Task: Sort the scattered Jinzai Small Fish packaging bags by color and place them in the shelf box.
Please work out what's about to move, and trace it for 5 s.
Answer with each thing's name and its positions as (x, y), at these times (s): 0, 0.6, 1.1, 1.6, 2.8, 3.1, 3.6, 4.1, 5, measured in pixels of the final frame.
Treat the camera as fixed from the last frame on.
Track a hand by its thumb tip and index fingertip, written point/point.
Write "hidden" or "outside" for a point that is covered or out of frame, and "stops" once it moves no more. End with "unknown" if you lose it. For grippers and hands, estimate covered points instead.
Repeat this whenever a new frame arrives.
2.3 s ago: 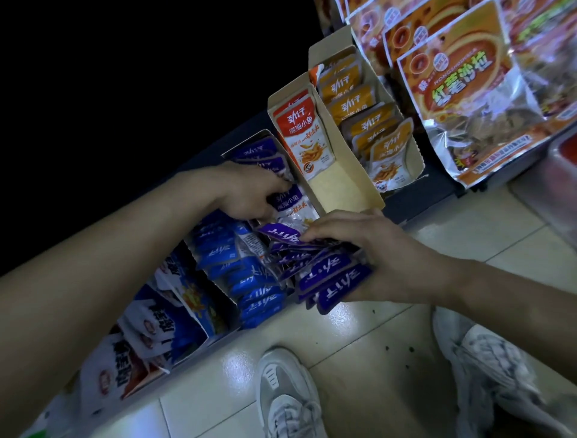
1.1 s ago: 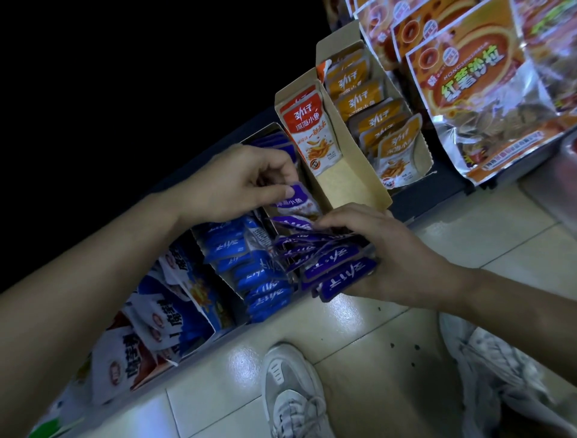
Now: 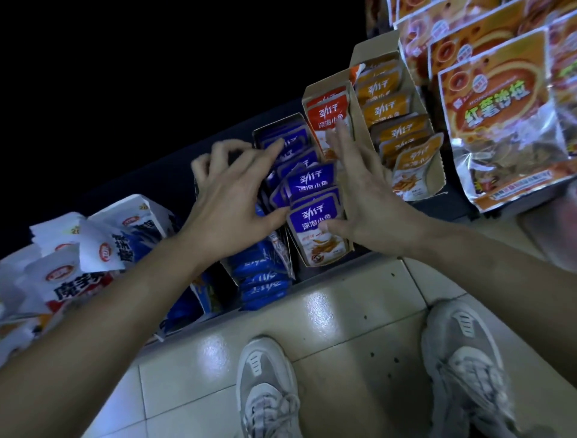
bunch of purple fish snack packets: (314, 215) (310, 222) (311, 221) (308, 218) (299, 225) stops
purple fish snack packet: (298, 165) (298, 165) (295, 157) (285, 150) stops
blue fish snack packet: hidden hidden hidden hidden hidden hidden hidden (263, 240) (291, 219)
left hand: (290, 206)/(273, 139) (263, 165)/(254, 149) (269, 148)/(266, 141) (274, 176)/(274, 147) (299, 210)/(278, 168) (260, 259)/(238, 221) (265, 309)/(253, 288) (233, 276)/(235, 271) (279, 246)/(248, 192)
right hand: (317, 222)/(339, 123) (326, 212)/(338, 152) (318, 218)/(323, 161) (313, 212)/(327, 131) (329, 242)/(336, 175) (329, 252)/(329, 212) (333, 243)/(341, 243) (285, 254)/(272, 225) (318, 217)/(312, 215)

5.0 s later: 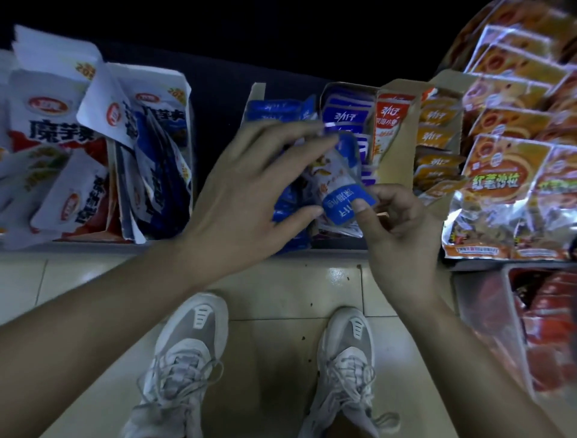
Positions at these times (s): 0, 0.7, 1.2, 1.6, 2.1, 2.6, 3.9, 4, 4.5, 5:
blue fish snack packet: (336, 185) (347, 197) (372, 149) (331, 70) (378, 54) (359, 50) hidden hidden hidden hidden
blue fish snack packet: hidden (332, 176) (285, 110) (272, 62) (317, 75) (306, 49) hidden hidden hidden hidden
blue fish snack packet: (309, 110) (309, 110) (309, 110) (309, 110) (309, 110) (309, 110) (312, 128) (314, 124) (336, 118) (370, 111)
left hand: (315, 205)/(316, 138) (322, 170)/(303, 168) (273, 109)/(275, 100) (257, 65)/(271, 64) (261, 143)/(264, 99) (255, 157)/(267, 142) (277, 94)/(282, 90) (271, 101)/(277, 96) (280, 107)/(274, 114) (311, 87)/(306, 52)
right hand: (358, 196)/(362, 191) (349, 215)/(352, 193) (356, 174)/(366, 157) (323, 100)/(329, 78) (358, 90)/(360, 78) (339, 87)/(345, 66) (310, 132)/(332, 91) (318, 127)/(335, 90) (348, 119)/(345, 119) (414, 113)/(417, 109)

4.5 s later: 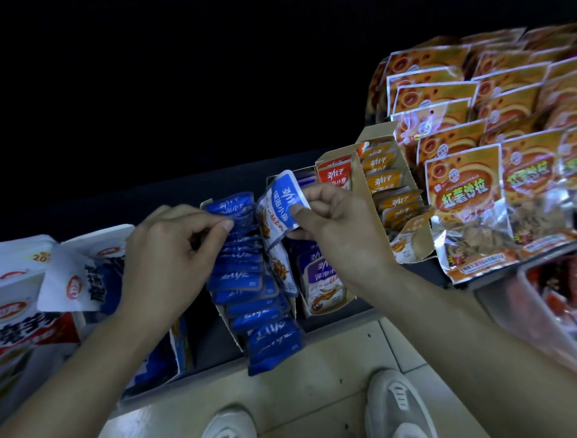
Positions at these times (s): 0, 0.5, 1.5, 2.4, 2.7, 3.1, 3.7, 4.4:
blue fish snack packet: (282, 208) (309, 195) (196, 217) (183, 179) (217, 197) (211, 190) (214, 198) hidden
blue fish snack packet: (283, 268) (283, 268) (280, 264) (308, 164) (305, 163) (304, 154) (292, 156) (214, 207)
left hand: (226, 220)/(226, 224) (241, 205)/(230, 172) (180, 216)/(176, 212) (169, 194)/(164, 180) (198, 204)/(197, 186) (191, 201)/(193, 184) (189, 191)/(193, 186) (204, 201)/(206, 183)
right hand: (293, 206)/(291, 205) (348, 183)/(349, 179) (281, 242)/(271, 221) (311, 193)/(316, 185) (312, 189)/(317, 189) (311, 180)/(313, 181) (307, 179)/(305, 187) (246, 217)/(245, 203)

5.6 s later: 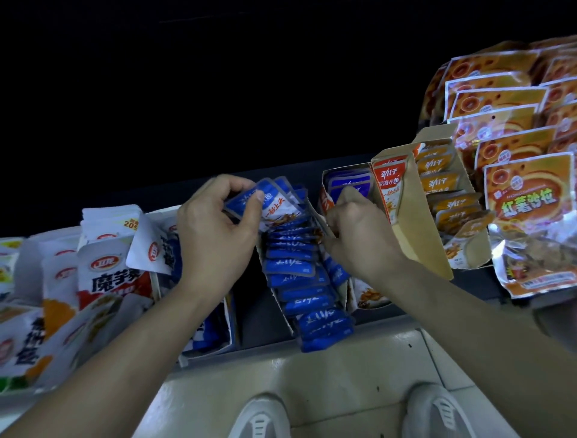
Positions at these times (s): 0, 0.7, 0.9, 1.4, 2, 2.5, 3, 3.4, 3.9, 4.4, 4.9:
blue fish snack packet: (267, 205) (293, 199) (287, 198) (285, 191) (285, 191) (285, 191) hidden hidden hidden hidden hidden
blue fish snack packet: (334, 265) (380, 191) (382, 185) (369, 185) (361, 193) (312, 209) (290, 209) (293, 213) (296, 217) (293, 214) hidden
left hand: (255, 190)/(251, 190) (293, 211)/(290, 213) (288, 205)/(281, 190) (297, 209)/(297, 203) (293, 225)/(282, 208) (264, 205)/(258, 168) (275, 188)/(278, 188) (276, 195)/(282, 192) (278, 178)/(277, 181) (274, 174)/(278, 173) (301, 285)/(290, 257)
right hand: (328, 239)/(336, 240) (394, 184)/(386, 181) (381, 208)/(389, 184) (396, 198)/(396, 185) (385, 187)/(388, 171) (326, 206)/(323, 197) (308, 214)/(299, 206) (313, 217)/(307, 212) (316, 221)/(310, 214) (305, 202)/(301, 195) (336, 290)/(334, 265)

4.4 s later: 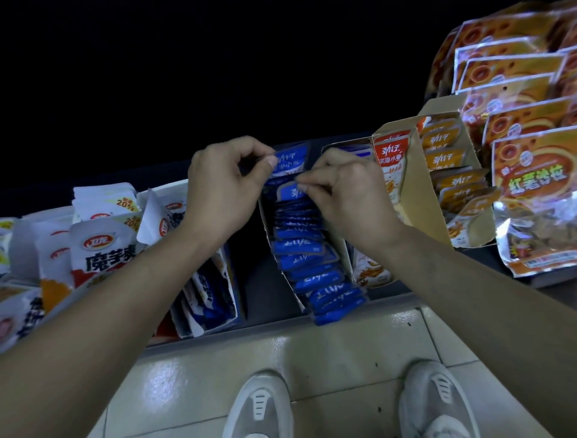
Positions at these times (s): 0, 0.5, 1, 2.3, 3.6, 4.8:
left hand: (271, 150)/(275, 148) (299, 264)/(288, 236) (284, 220)/(277, 227) (301, 266)/(293, 264) (306, 248)/(300, 250) (299, 271)/(297, 266)
right hand: (303, 179)/(299, 173) (335, 269)/(333, 244) (326, 271)/(322, 244) (344, 312)/(340, 283) (345, 282)/(348, 241) (353, 246)/(345, 223)

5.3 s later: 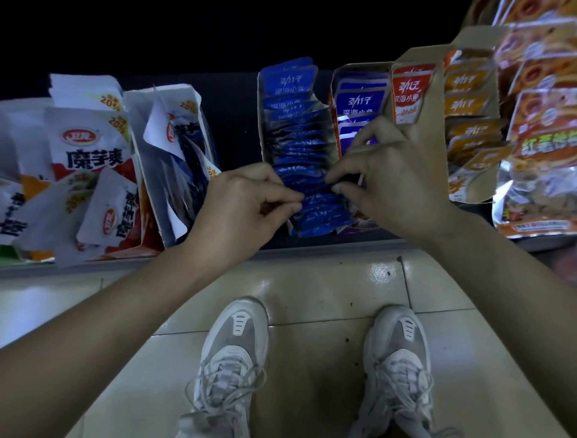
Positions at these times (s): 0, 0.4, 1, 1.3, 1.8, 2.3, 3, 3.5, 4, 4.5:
cardboard box of blue packets: (299, 152) (303, 151) (286, 149) stops
left hand: (297, 200)/(300, 192) (314, 229)/(310, 212) (268, 218)/(265, 219) (239, 174)/(240, 153) (267, 170)/(267, 164) (265, 166)/(265, 163) (270, 129)/(267, 122) (283, 124)/(275, 96) (264, 128)/(263, 135) (267, 124)/(263, 124)
right hand: (334, 187)/(327, 170) (357, 188)/(353, 152) (315, 197)/(316, 177) (310, 169)/(311, 173) (317, 181)/(312, 166) (306, 145)/(311, 144) (314, 122)/(328, 86) (322, 88)/(323, 96) (308, 115)/(307, 116) (320, 101)/(317, 86)

